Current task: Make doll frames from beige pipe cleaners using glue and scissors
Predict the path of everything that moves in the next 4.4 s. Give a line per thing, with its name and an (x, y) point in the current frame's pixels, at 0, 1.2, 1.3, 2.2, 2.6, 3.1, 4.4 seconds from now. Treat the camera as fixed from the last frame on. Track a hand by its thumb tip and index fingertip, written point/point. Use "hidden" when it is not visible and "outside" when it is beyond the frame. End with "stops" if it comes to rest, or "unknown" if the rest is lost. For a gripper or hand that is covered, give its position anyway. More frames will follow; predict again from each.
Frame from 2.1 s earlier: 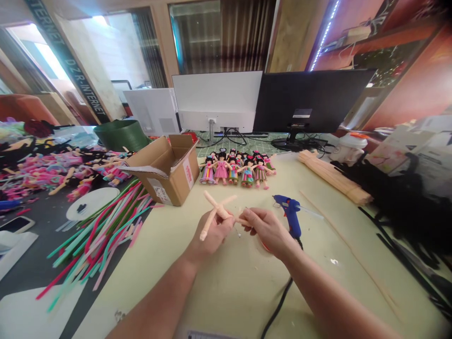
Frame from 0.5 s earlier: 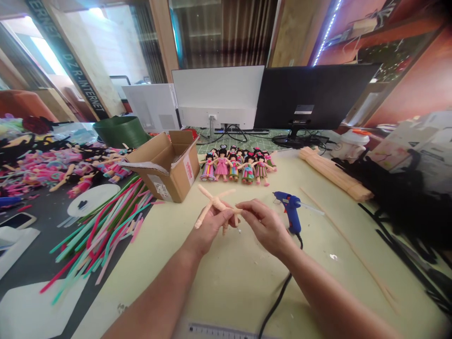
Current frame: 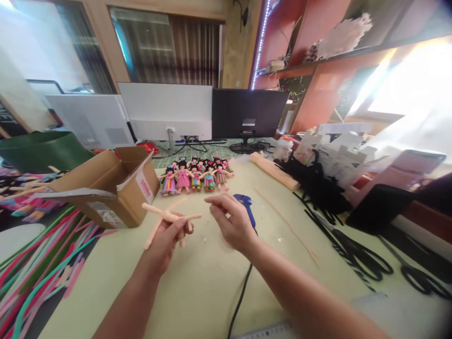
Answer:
beige pipe cleaner doll frame: (168, 217) (172, 219) (173, 221) (178, 222) (190, 228) (198, 226) (184, 223)
left hand: (186, 217)/(185, 221) (188, 222)/(188, 224) (189, 223)/(190, 225) (194, 226)/(189, 243) (199, 228)/(199, 228) (203, 231)/(203, 228) (198, 226)/(198, 231)
right hand: (214, 206)/(206, 201) (221, 237)/(219, 230) (211, 236)/(204, 223) (201, 224)/(204, 228) (200, 223)/(207, 231) (206, 225)/(206, 226) (207, 226)/(207, 227)

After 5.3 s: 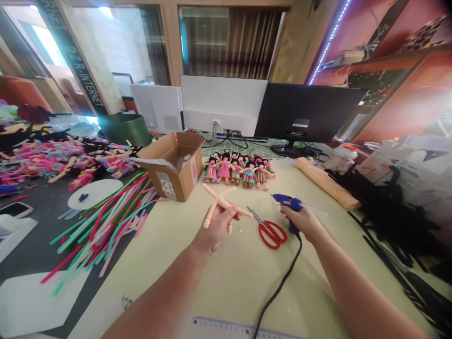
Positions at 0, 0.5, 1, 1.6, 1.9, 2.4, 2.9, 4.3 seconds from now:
blue hot glue gun: (290, 204) (271, 218) (264, 222) (264, 222) (264, 222) (264, 222) (265, 222) (268, 220)
left hand: (237, 206)/(234, 210) (230, 203)/(228, 205) (227, 203)/(226, 201) stops
right hand: (280, 206)/(281, 210) (260, 222)/(261, 225) (254, 227)/(264, 234) (254, 227)/(266, 235) (254, 227)/(265, 234) (253, 227)/(265, 234) (253, 227)/(265, 235) (255, 226)/(262, 230)

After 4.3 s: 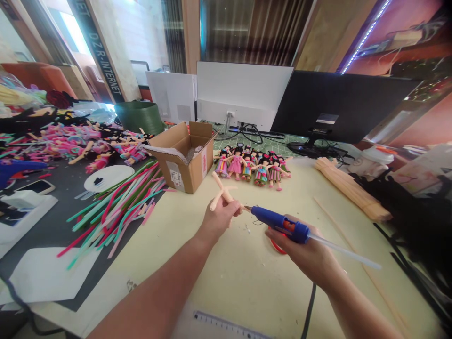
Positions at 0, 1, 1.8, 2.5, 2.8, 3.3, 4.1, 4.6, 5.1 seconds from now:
beige pipe cleaner doll frame: (226, 194) (227, 194) (227, 196) (237, 201) (236, 201) (235, 201) (236, 202) (238, 203) (242, 205)
blue hot glue gun: (284, 225) (283, 225) (307, 209) (308, 213) stops
left hand: (238, 201)/(237, 196) (239, 202)/(238, 195) (240, 200)/(239, 204) (252, 211)/(250, 213) (251, 211)/(249, 210) (250, 209)/(249, 208) (251, 211)/(249, 215) (255, 211)/(251, 214) (257, 212)/(255, 215)
right hand: (267, 229)/(275, 235) (267, 228)/(272, 232) (294, 210)/(295, 217) (263, 225)/(262, 214) (254, 221)/(263, 222) (253, 219)/(261, 221) (257, 218)/(264, 223) (258, 212)/(265, 219) (262, 211)/(268, 220)

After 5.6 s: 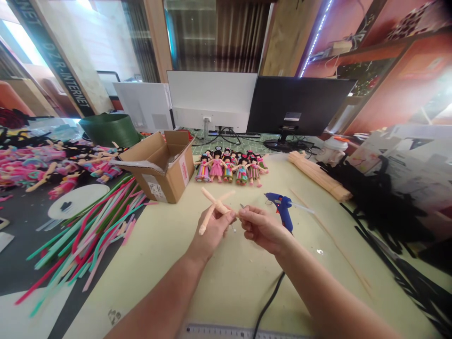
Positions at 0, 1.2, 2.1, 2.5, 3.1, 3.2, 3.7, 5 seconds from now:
beige pipe cleaner doll frame: (219, 206) (205, 200) (202, 198) (204, 198) (202, 197) (202, 196) (202, 197) (210, 198)
red-handled scissors: (245, 209) (258, 227) (234, 233) (235, 232) (241, 237) (241, 236) (236, 234) (255, 245)
left hand: (235, 211)/(232, 215) (218, 200)/(215, 203) (217, 199)/(215, 202) (219, 199)/(218, 203) (220, 199)/(218, 202) (219, 198)/(216, 202) (216, 198)/(217, 202) (225, 204)/(225, 209)
right hand: (240, 209)/(248, 217) (263, 228)/(258, 222) (239, 235)/(227, 208) (241, 235)/(229, 209) (246, 240)/(230, 209) (246, 238)/(231, 207) (244, 238)/(229, 207) (258, 246)/(232, 216)

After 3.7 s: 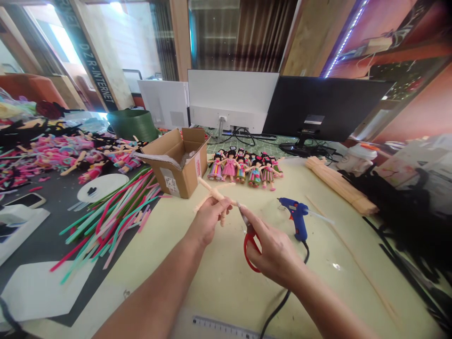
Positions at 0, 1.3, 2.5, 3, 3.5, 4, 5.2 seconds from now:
beige pipe cleaner doll frame: (216, 195) (224, 197) (222, 198) (237, 208) stops
red-handled scissors: (251, 235) (273, 249) (264, 232) (274, 225) stops
left hand: (230, 197)/(230, 202) (239, 204)/(238, 209) (236, 204)/(232, 210) (252, 216)/(246, 222) (249, 212)/(248, 212) stops
right hand: (255, 241)/(243, 208) (270, 251)/(245, 217) (266, 225)/(256, 213) (252, 222)/(249, 228) (253, 223)/(254, 224) (256, 222)/(256, 228) (254, 221)/(252, 234)

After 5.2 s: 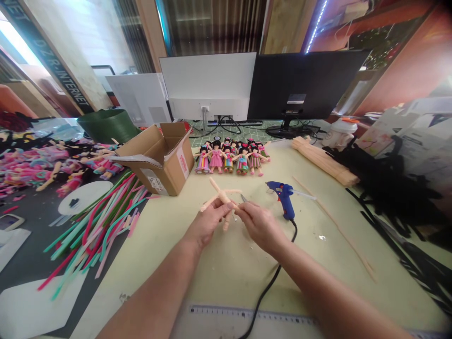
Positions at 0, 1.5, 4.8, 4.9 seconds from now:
beige pipe cleaner doll frame: (223, 197) (221, 198) (208, 191) (210, 193)
left hand: (234, 203)/(235, 204) (230, 203)/(229, 208) (216, 196)/(214, 199) (218, 197)/(216, 199)

